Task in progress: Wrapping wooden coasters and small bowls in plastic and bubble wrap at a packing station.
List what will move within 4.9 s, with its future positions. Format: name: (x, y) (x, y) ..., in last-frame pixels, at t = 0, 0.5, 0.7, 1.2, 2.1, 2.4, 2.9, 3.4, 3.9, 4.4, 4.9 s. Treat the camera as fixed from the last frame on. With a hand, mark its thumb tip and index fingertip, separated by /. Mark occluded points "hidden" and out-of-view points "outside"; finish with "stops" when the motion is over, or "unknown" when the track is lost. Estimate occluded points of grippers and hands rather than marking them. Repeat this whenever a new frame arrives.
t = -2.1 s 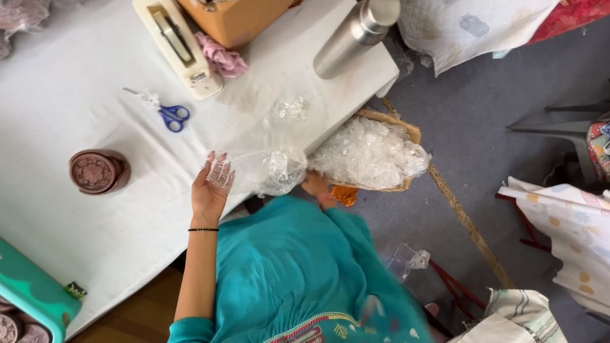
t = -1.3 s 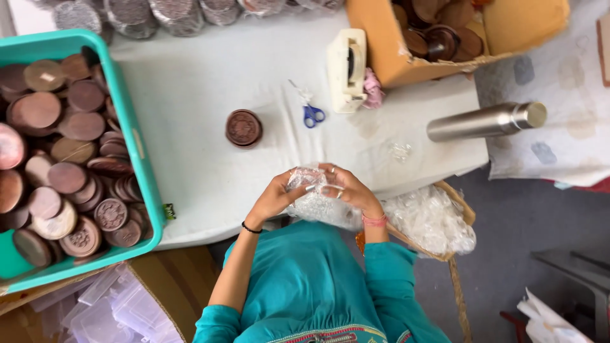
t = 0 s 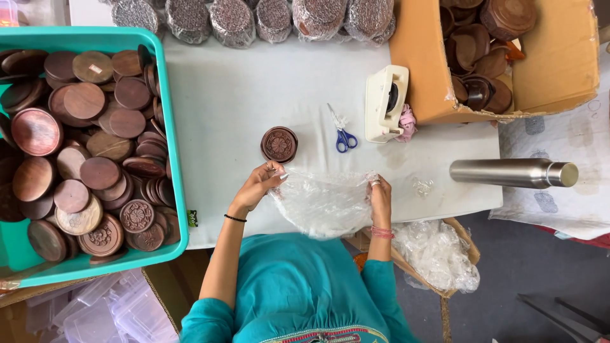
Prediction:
clear bubble wrap sheet: (324, 201) (312, 204) (299, 200) (301, 206) (304, 204) (316, 201) (320, 202) (319, 193) (301, 196) (295, 201) (306, 202)
left hand: (284, 178)/(282, 175) (275, 166)/(277, 169) (280, 169)/(280, 171) (291, 176)/(291, 179) (266, 164)/(267, 168) (272, 167)/(274, 172) (287, 174)/(297, 173) (268, 183)/(269, 182) (260, 175)/(260, 178) (280, 178)/(287, 187) (285, 196)/(275, 182)
right hand: (373, 179)/(368, 183) (361, 188)/(363, 180) (361, 190)/(364, 178) (313, 200)/(310, 190) (435, 188)/(440, 185) (421, 194)/(423, 187) (380, 170)/(380, 162) (332, 156)/(329, 155) (327, 163)/(329, 161) (290, 195)/(287, 175) (310, 181)/(308, 179)

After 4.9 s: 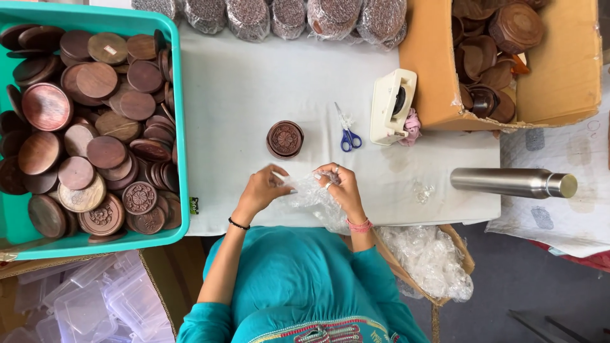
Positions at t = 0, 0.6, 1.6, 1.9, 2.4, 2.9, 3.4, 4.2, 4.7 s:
clear bubble wrap sheet: (313, 197) (310, 192) (316, 211) (310, 206) (316, 204) (313, 203) (316, 195) (309, 201) (317, 210)
left hand: (292, 190)/(283, 176) (269, 164)/(261, 151) (285, 170)/(285, 172) (302, 183)/(300, 182) (299, 186)/(303, 173) (288, 178)/(289, 175) (287, 174)/(288, 176) (293, 175)/(292, 181) (293, 190)/(293, 195)
right hand: (318, 177)/(316, 175) (346, 169)/(346, 165) (375, 171)/(380, 161) (313, 183)/(312, 180) (326, 190)/(328, 191) (422, 197)/(420, 199) (415, 212)/(412, 219) (320, 202)/(330, 171) (321, 177)/(317, 180)

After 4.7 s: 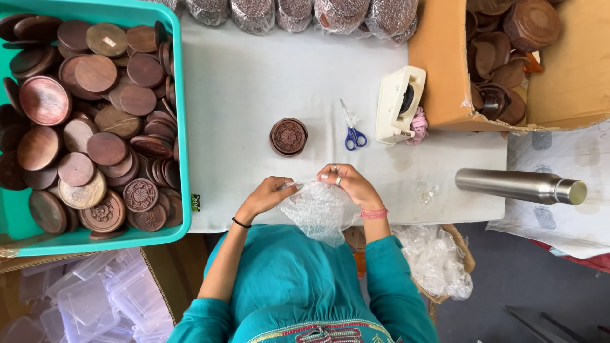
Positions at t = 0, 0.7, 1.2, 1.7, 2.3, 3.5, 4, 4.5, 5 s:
clear bubble wrap sheet: (319, 210) (323, 174) (311, 175) (309, 183) (332, 205) (356, 199) (320, 185) (309, 189) (305, 193)
left hand: (295, 189)/(296, 194) (271, 174)/(273, 169) (260, 160)/(260, 162) (254, 165)/(259, 162) (315, 168)/(317, 170) (322, 191)/(324, 186) (297, 158)/(313, 159) (267, 181)/(282, 167) (262, 190)/(277, 186)
right hand: (324, 177)/(320, 179) (360, 148)/(355, 136) (355, 148)/(353, 138) (354, 147)/(352, 144) (330, 188)/(326, 185) (372, 177)/(366, 169) (293, 208)/(285, 187) (294, 224)/(289, 208) (318, 172)/(322, 168)

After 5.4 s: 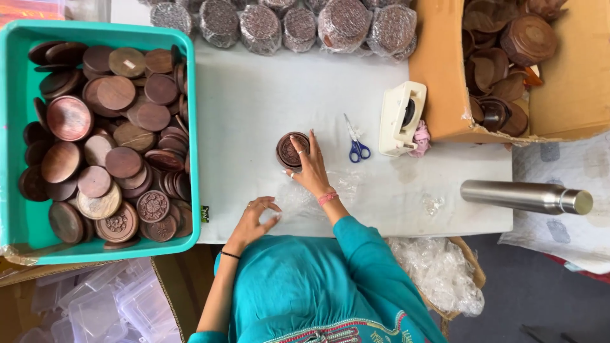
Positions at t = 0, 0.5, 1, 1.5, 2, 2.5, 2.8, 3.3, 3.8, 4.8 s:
clear bubble wrap sheet: (305, 198) (305, 198) (317, 161) (304, 179) (307, 173) (295, 172) (294, 187) (295, 185) (300, 171) (301, 170)
carved round wooden coaster set: (295, 152) (335, 152) (346, 187) (319, 168) (304, 179) (321, 156) (324, 153) (323, 154) (326, 155) (309, 172)
left hand: (276, 219)/(277, 210) (282, 187)/(267, 169) (282, 152)/(276, 154) (284, 169)/(273, 156) (237, 123)/(234, 125) (275, 174)/(280, 176) (257, 195)/(261, 198) (291, 192)/(292, 183) (299, 178)/(291, 152) (282, 180)/(274, 152)
right hand: (286, 172)/(294, 136) (326, 169)/(341, 137) (349, 203)/(349, 180) (336, 174)/(327, 157) (315, 181)/(305, 168) (344, 152)/(314, 151) (347, 151)/(314, 151) (346, 154)/(315, 151) (349, 156)/(314, 152) (316, 169)/(322, 173)

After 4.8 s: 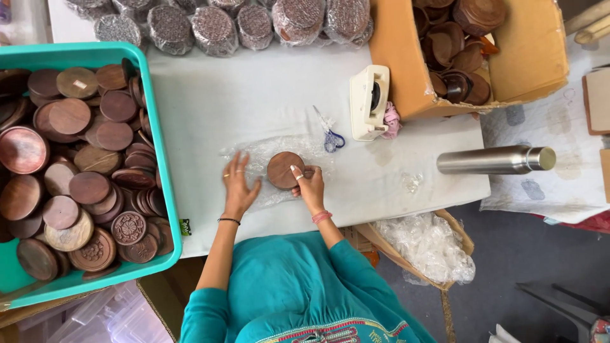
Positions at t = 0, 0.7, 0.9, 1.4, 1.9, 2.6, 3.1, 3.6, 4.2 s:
clear bubble wrap sheet: (278, 170) (295, 168) (292, 173) (296, 190) (310, 180) (283, 145) (294, 132) (271, 158) (290, 169)
carved round wooden coaster set: (286, 171) (288, 171) (288, 171) (288, 171) (289, 175) (284, 162) (278, 150) (270, 168) (272, 174)
left hand: (261, 182)/(248, 155) (267, 200)/(264, 197) (240, 198)/(246, 197) (238, 224)/(232, 223) (294, 190)/(277, 169) (239, 150)/(247, 143) (244, 225)/(255, 197) outside/(346, 341) (230, 329)/(289, 330)
right hand: (293, 166)/(300, 170) (315, 181)/(319, 171) (320, 186)/(316, 184) (330, 208)/(330, 204) (320, 185)/(320, 175) (286, 183)/(299, 152) (283, 177)/(294, 148) (279, 188)/(287, 160) (287, 196)/(289, 168)

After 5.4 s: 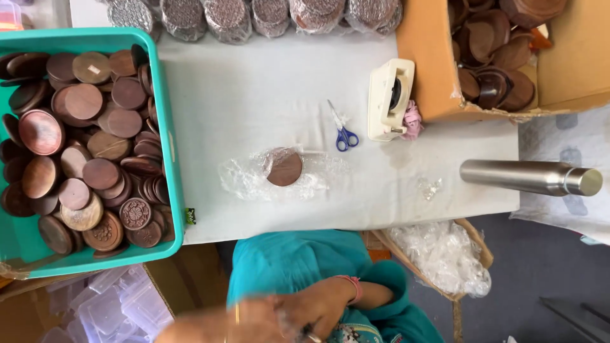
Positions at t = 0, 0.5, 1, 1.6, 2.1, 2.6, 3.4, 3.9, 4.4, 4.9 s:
clear bubble wrap sheet: (281, 174) (281, 174) (281, 174) (270, 174) (279, 169) (264, 182) (284, 181) (281, 179) (276, 170) (284, 170)
carved round wooden coaster set: (283, 167) (283, 167) (283, 167) (268, 170) stops
left hand: outside (215, 338)/(222, 332) outside (278, 197)/(265, 205) (261, 186)/(269, 187) (226, 197)/(231, 192) (251, 178)/(253, 169) (284, 208)/(275, 185) (285, 214)/(284, 204) (260, 158)/(255, 151)
right hand: outside (277, 242)/(288, 238) (246, 341)/(239, 329) (272, 179)/(267, 170) (293, 132)/(289, 130) (291, 181)/(283, 161) (297, 185)/(290, 177) (285, 179)/(281, 166) (294, 170)/(279, 161) (287, 172)/(278, 161)

